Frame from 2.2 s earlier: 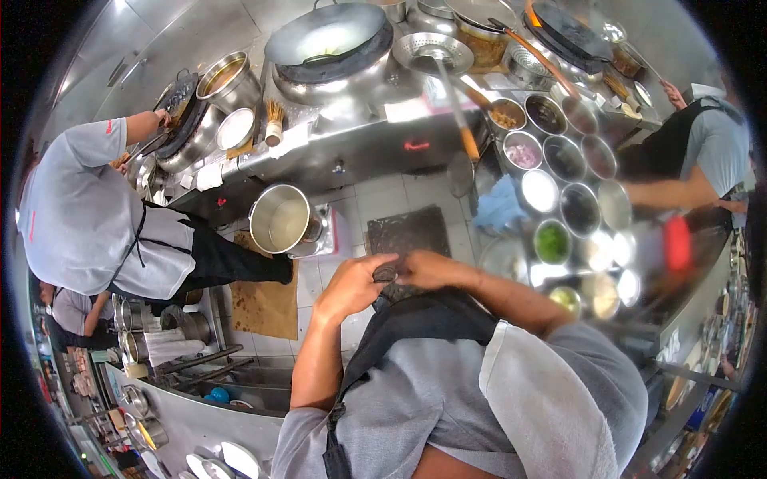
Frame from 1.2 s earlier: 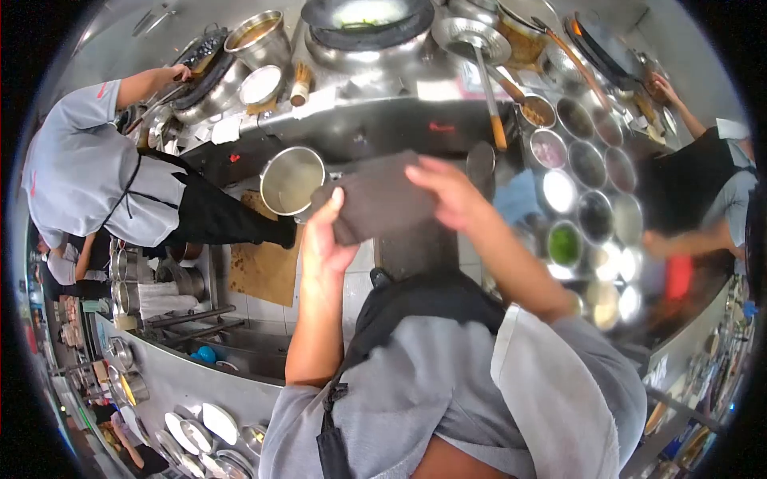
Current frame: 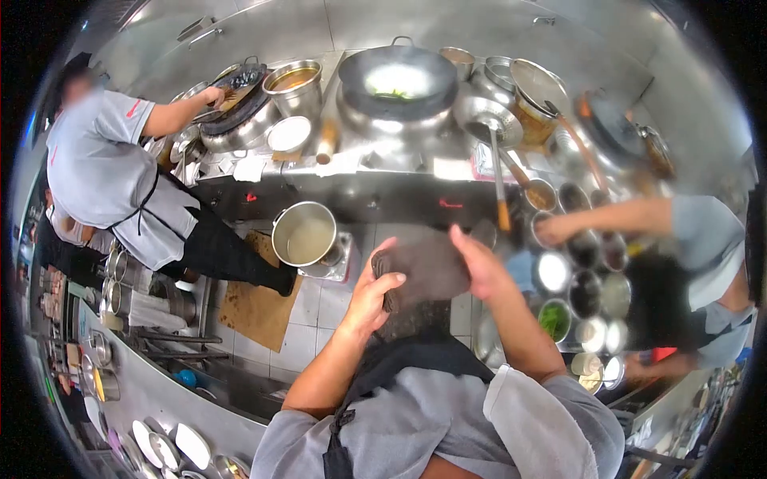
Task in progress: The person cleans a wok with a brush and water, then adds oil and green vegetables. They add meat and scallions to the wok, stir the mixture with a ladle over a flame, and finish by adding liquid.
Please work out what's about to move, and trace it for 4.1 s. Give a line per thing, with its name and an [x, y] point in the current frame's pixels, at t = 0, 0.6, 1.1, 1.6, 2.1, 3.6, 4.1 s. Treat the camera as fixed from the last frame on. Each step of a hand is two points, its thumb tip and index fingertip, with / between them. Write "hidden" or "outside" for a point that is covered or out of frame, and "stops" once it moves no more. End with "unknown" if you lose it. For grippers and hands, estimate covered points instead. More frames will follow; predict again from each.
dark brown folded cloth: [423, 269] [416, 276] [431, 278] [459, 289] [417, 297] [384, 254] [381, 219]
left hand: [402, 280]/[396, 241] [401, 263]/[398, 236] [449, 312]/[434, 247] [472, 302]/[453, 257] [434, 317]/[391, 285] [392, 264]/[399, 244] [385, 216]/[386, 210]
right hand: [456, 226]/[432, 238] [434, 236]/[420, 258] [453, 304]/[429, 282] [474, 297]/[462, 279] [429, 289]/[407, 286] [406, 232]/[390, 233] [490, 195]/[499, 184]

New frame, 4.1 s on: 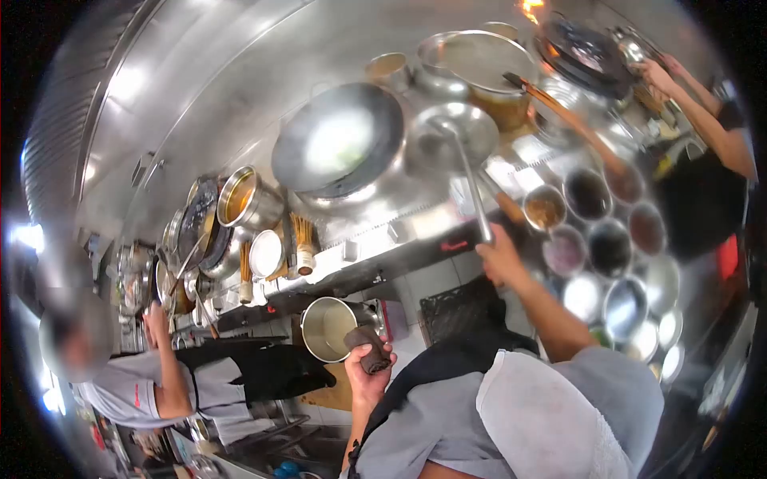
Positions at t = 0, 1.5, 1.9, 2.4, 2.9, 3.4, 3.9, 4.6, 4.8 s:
dark brown folded cloth: [367, 348] [308, 255] [319, 228] [331, 193] [332, 206] [333, 199] [330, 216] [329, 203] [321, 176]
long steel ladle with wooden grip: [472, 192] [379, 143] [399, 157] [386, 153] [379, 180] [374, 167] [375, 185] [372, 167] [384, 147]
large black wok: [337, 140] [337, 140] [337, 140] [333, 140] [332, 144] [334, 142] [333, 143] [340, 121] [353, 108]
sliced green peppers: [344, 158] [344, 158] [344, 158] [344, 158] [341, 155] [337, 158] [343, 137] [404, 150] [445, 144]
left hand: [367, 349]/[370, 332] [301, 254]/[315, 242] [304, 215]/[316, 214] [316, 177]/[333, 179] [323, 190]/[325, 191] [324, 186]/[327, 186] [321, 199]/[324, 199] [327, 185]/[328, 188] [327, 163]/[315, 157]
right hand: [480, 249]/[488, 225] [398, 174]/[389, 146] [425, 212]/[426, 189] [415, 208]/[414, 184] [410, 223]/[411, 198] [402, 216]/[403, 192] [411, 232]/[410, 208] [403, 219]/[397, 197] [410, 205]/[405, 177]

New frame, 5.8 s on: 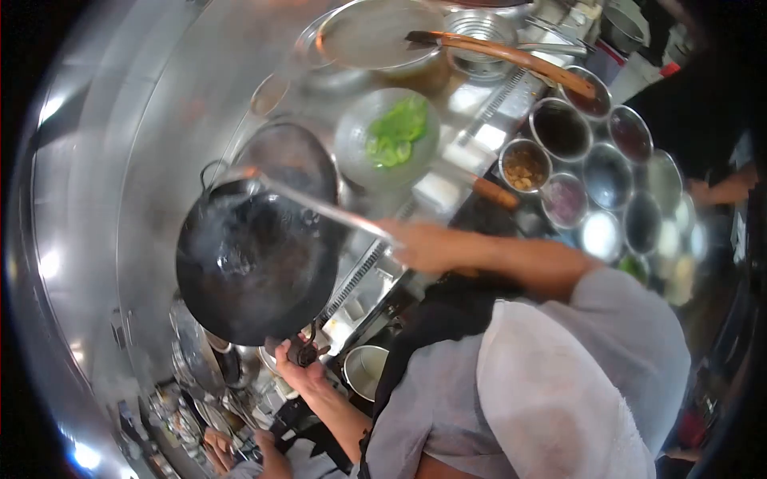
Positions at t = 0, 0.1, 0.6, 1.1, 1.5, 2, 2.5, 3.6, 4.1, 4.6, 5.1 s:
dark brown folded cloth: [297, 351] [285, 353] [271, 341] [314, 297] [323, 293] [313, 290] [303, 271] [265, 344] [255, 321] [276, 292] [320, 284]
long steel ladle with wooden grip: [336, 216] [336, 196] [327, 197] [217, 289] [209, 360] [195, 355] [283, 226] [251, 331] [236, 338] [261, 323] [290, 283]
large black wok: [258, 263] [243, 251] [241, 234] [262, 226] [262, 216] [265, 215] [270, 204] stops
perforated steel strainer with wooden handle: [387, 139] [387, 139] [387, 139] [387, 139] [387, 139] [387, 139] [387, 139] [385, 152] [258, 147] [328, 105] [389, 144]
sliced green peppers: [397, 132] [397, 132] [397, 132] [397, 132] [397, 132] [397, 132] [397, 132] [393, 147] [283, 151] [281, 221] [281, 221]
left hand: [284, 341]/[284, 333] [282, 345]/[272, 337] [267, 330]/[263, 323] [300, 292]/[304, 289] [305, 289]/[309, 279] [295, 284]/[299, 277] [287, 266]/[292, 263] [249, 349]/[247, 322] [242, 328]/[242, 306] [265, 293]/[270, 272] [314, 282]/[314, 264]
right hand: [396, 255]/[378, 224] [405, 237]/[388, 208] [401, 229]/[383, 203] [305, 281]/[278, 258] [242, 327]/[231, 309] [225, 314]/[222, 308] [334, 216]/[330, 207] [448, 224]/[449, 220] [370, 242]/[357, 195] [431, 235]/[427, 186] [462, 205]/[458, 192]

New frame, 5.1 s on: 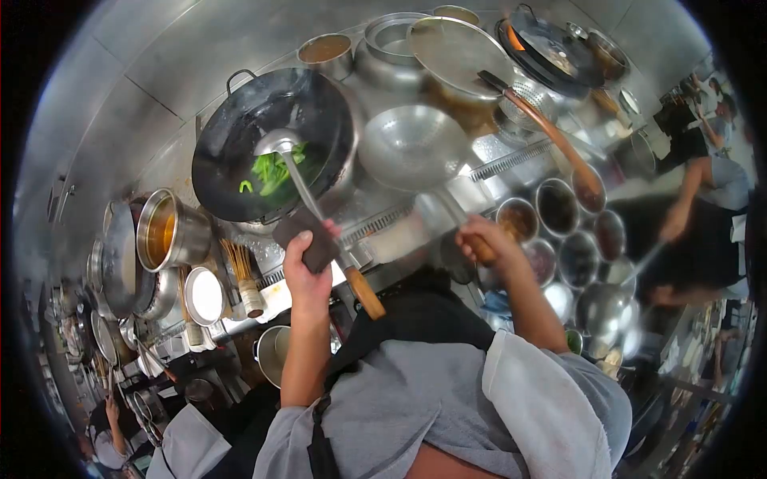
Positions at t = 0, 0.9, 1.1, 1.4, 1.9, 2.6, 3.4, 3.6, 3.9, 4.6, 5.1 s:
dark brown folded cloth: [307, 239] [295, 232] [305, 295] [345, 349] [348, 432] [367, 476] outside outside [329, 472] [293, 428] [251, 359]
long steel ladle with wooden grip: [315, 216] [328, 235] [338, 238] [368, 314] [361, 324] hidden hidden [315, 404] [315, 404] [458, 418] [489, 342]
large black wok: [273, 146] [267, 152] [276, 179] [307, 239] [329, 267] stops
sliced green peppers: [274, 168] [274, 168] [287, 196] [313, 254] [339, 287] stops
small steel bowl: hidden hidden hidden hidden outside outside outside outside outside [333, 414] [321, 393]
meat pieces with scallions: hidden hidden hidden hidden outside outside outside outside [327, 444] [294, 360] [305, 301]
left hand: [304, 234]/[310, 217] [310, 248]/[279, 202] [325, 308]/[285, 263] [365, 358]/[325, 326] [348, 439]/[340, 413] [379, 473]/outside outside outside [330, 467]/[321, 460] [294, 400]/[252, 403] [279, 348]/[223, 350]
right hand: [465, 228]/[460, 217] [383, 304]/[381, 278] [403, 313]/[399, 279] [433, 334]/[417, 294] [418, 325]/[400, 289] outside outside [328, 476]/[327, 474] [329, 436]/[333, 430] [473, 411]/[444, 386] [525, 373]/[526, 349]

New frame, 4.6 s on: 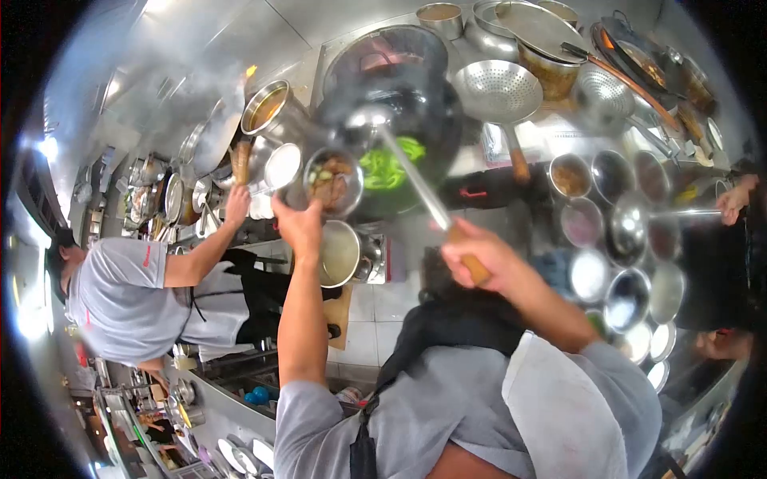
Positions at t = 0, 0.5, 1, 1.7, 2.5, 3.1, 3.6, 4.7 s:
dark brown folded cloth: [296, 229] [301, 140] [298, 150] [338, 462] [357, 249] [366, 216] [363, 215] [363, 123]
long steel ladle with wooden grip: [419, 189] [486, 191] [455, 174] [418, 153] [450, 177] [640, 285] [635, 301] [435, 78]
large black wok: [389, 144] [389, 144] [389, 144] [389, 144] [389, 144] [380, 132] [381, 132] [363, 69]
sliced green peppers: [389, 164] [389, 164] [389, 164] [389, 164] [389, 164] [384, 155] [387, 154] [368, 86]
small steel bowl: [332, 182] [332, 125] [322, 134] [311, 457] hidden hidden hidden hidden
meat pieces with scallions: [330, 183] [358, 145] [386, 161] [386, 161] [386, 161] [382, 156] [383, 156] [365, 86]
left hand: [311, 199]/[279, 191] [323, 144]/[287, 124] [318, 152]/[282, 135] [322, 462]/[328, 456] [346, 234]/[365, 235] [360, 193]/[366, 194] [358, 193]/[363, 194] [356, 109]/[361, 111]
right hand: [450, 249]/[436, 226] [526, 282]/[533, 253] [508, 266]/[510, 233] [463, 206]/[458, 179] [470, 267]/[481, 241] [564, 334]/[585, 319] [598, 317]/[608, 312] [450, 140]/[453, 122]

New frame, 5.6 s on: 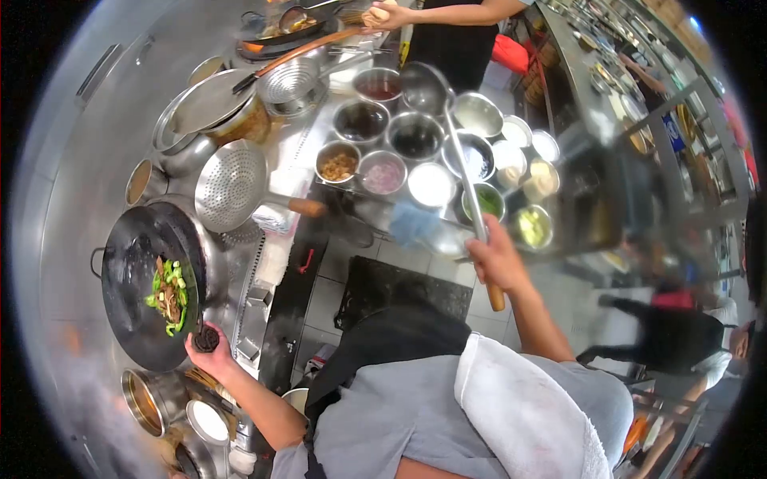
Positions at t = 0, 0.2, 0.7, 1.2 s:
long steel ladle with wooden grip: [463, 180] [463, 195] [476, 197] [270, 219]
right hand: [467, 242]/[470, 218] [473, 251]/[475, 229] [485, 244]/[477, 228] [344, 290]/[325, 259]

